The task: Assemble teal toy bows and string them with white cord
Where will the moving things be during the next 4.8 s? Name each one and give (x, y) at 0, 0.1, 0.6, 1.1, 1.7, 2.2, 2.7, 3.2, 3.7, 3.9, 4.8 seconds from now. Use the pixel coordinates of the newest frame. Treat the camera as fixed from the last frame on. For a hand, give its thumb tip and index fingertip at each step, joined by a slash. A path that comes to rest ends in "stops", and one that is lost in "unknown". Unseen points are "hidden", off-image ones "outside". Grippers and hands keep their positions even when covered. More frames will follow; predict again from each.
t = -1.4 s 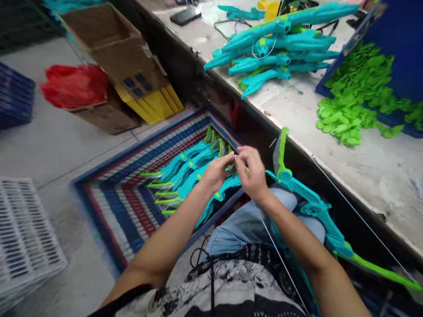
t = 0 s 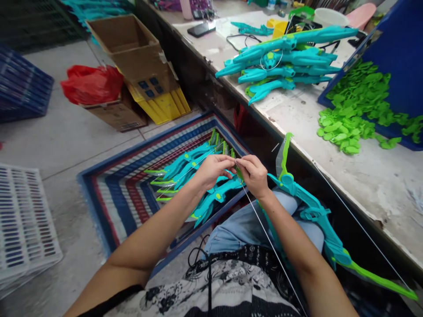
teal toy bow with green limbs: (276, 242) (276, 242) (285, 261) (290, 251) stops
teal toy bow with green limbs: (316, 212) (316, 212) (316, 212) (316, 212) (316, 211) (312, 212) (317, 218) (313, 216) (311, 214) (309, 213) (305, 215)
small green plastic cap: hidden hidden hidden hidden hidden (375, 202) (316, 220) (307, 220) (302, 219) stops
small green plastic cap: hidden hidden hidden hidden (371, 181) (376, 190) stops
white cord: (271, 242) (271, 242) (255, 247) (251, 237) (297, 289) stops
left hand: (237, 164)/(238, 165) (238, 167)/(240, 165) (236, 176)/(237, 178) (230, 179)/(230, 175) (295, 193)/(303, 191) (311, 213)/(312, 201) (319, 213)/(311, 212) (322, 221)/(311, 211) (318, 222)/(308, 211) (319, 222)/(308, 211) (319, 223)/(305, 212)
right hand: (240, 163)/(233, 162) (240, 163)/(234, 163) (238, 172)/(235, 176) (346, 151)/(347, 145) (366, 183)/(364, 183) (370, 205)/(373, 200) (321, 225)/(318, 219) (308, 220)/(319, 208) (303, 221)/(316, 204) (304, 220)/(315, 204) (308, 220)/(313, 210)

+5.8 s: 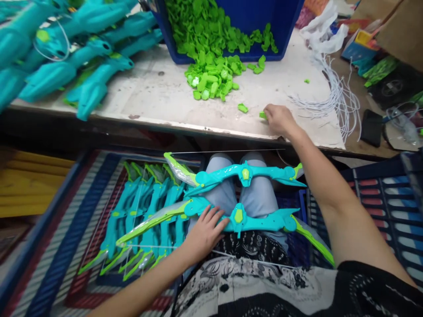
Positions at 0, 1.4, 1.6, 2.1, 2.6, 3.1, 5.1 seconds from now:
teal toy bow with green limbs: (239, 218) (242, 205) (241, 207) (243, 203) (244, 211) (257, 179) (126, 223)
teal toy bow with green limbs: (245, 173) (245, 173) (245, 173) (245, 173) (245, 173) (249, 175) (111, 219)
small green plastic cap: (263, 115) (242, 207) (242, 208) (243, 206) (245, 213) (259, 179) hidden
white cord: (231, 256) (231, 176) (229, 178) (229, 178) (234, 182) hidden hidden
left hand: (221, 237)/(230, 223) (240, 197)/(239, 199) (240, 202)/(240, 199) (246, 208)/(240, 199) (233, 216)/(237, 191) (238, 172)/(241, 169) (113, 228)/(101, 225)
right hand: (264, 114)/(262, 116) (241, 214)/(240, 203) (241, 212)/(239, 202) (240, 212)/(240, 189) (242, 216)/(244, 187) (253, 190)/(256, 163) (205, 186)/(201, 179)

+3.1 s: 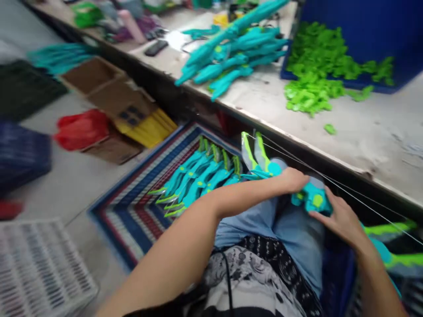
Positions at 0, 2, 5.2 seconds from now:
teal toy bow with green limbs: (316, 200) (185, 181) hidden
teal toy bow with green limbs: (303, 192) (177, 171) hidden
left hand: (296, 184)/(298, 183) (176, 177)/(171, 172) unknown
right hand: (305, 208)/(317, 185) (258, 181)/(256, 173) unknown

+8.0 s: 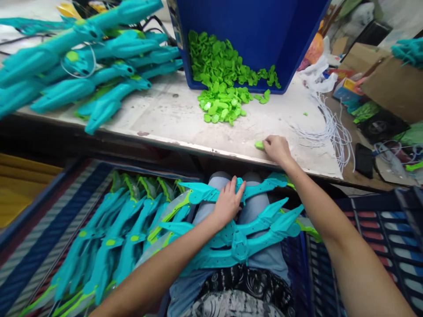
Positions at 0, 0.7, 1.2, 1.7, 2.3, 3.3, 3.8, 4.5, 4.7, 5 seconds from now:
small green plastic cap: (260, 144) (265, 155) (243, 199) hidden hidden hidden hidden hidden hidden hidden
small green plastic cap: hidden hidden hidden hidden hidden (260, 142) (241, 173) hidden hidden hidden
small green plastic cap: hidden hidden hidden hidden hidden hidden hidden hidden (244, 125) (260, 148)
left hand: (238, 203)/(243, 180) (248, 190)/(239, 194) (248, 191)/(239, 194) (247, 199)/(237, 192) (243, 198)/(244, 188) (245, 193)/(245, 182) (245, 186)/(248, 182) stops
right hand: (264, 141)/(263, 145) (261, 160)/(259, 157) (243, 204)/(239, 201) (240, 200)/(246, 182) (246, 198)/(247, 188) (259, 147)/(256, 144) (253, 170)/(247, 170) (234, 118)/(233, 117) (248, 125)/(246, 130) (259, 141)/(257, 139)

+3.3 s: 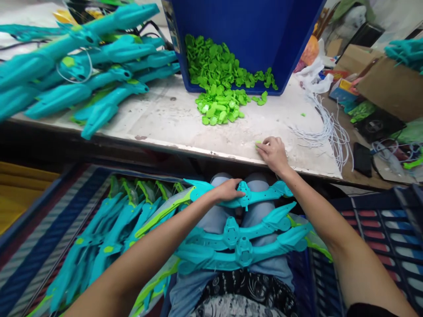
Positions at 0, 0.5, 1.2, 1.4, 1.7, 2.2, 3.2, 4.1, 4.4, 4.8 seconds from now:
teal toy bow with green limbs: (243, 194) (243, 196) (240, 195) (240, 194) (241, 193) (241, 195) (238, 194) (232, 193) (236, 199) (233, 204)
small green plastic cap: (258, 144) (240, 175) hidden hidden hidden hidden hidden hidden hidden hidden
small green plastic cap: hidden hidden hidden (242, 126) (259, 149) (243, 194) (238, 194) hidden hidden hidden
left hand: (245, 195)/(244, 183) (245, 188)/(247, 184) (244, 190)/(244, 183) (244, 189)/(244, 183) (246, 188)/(246, 183) (246, 188)/(246, 188) (244, 188)/(240, 181) (281, 187)/(272, 181) (291, 191)/(279, 192) (288, 196)/(275, 192)
right hand: (258, 148)/(255, 145) (252, 171)/(246, 172) (232, 120)/(230, 119) (246, 126)/(244, 131) (257, 142)/(255, 140) (242, 198)/(239, 191) (250, 221)/(255, 213) (288, 206)/(291, 192) (297, 206)/(296, 195) (295, 204)/(291, 192)

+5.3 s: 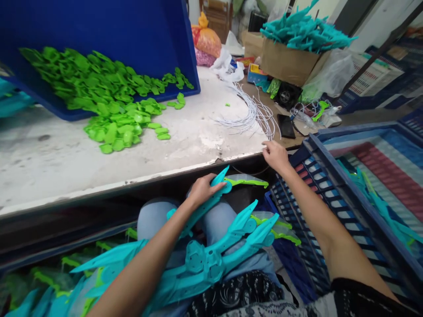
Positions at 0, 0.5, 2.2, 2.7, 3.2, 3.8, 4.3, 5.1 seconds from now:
teal toy bow with green limbs: (177, 220) (178, 226) (177, 225) (182, 225) (191, 206) (187, 202) (190, 201) (173, 213)
white cord: (268, 144) (272, 170) (163, 216) (178, 262) (147, 277) (141, 253) (140, 254) (142, 250)
left hand: (226, 183)/(219, 182) (243, 196)/(245, 198) unknown
right hand: (261, 151)/(259, 149) (271, 183)/(273, 181) (266, 189)/(267, 174) (179, 234)/(162, 228) (175, 221)/(147, 219) (177, 213)/(155, 212) (178, 214)/(156, 213) (90, 250)/(71, 240)

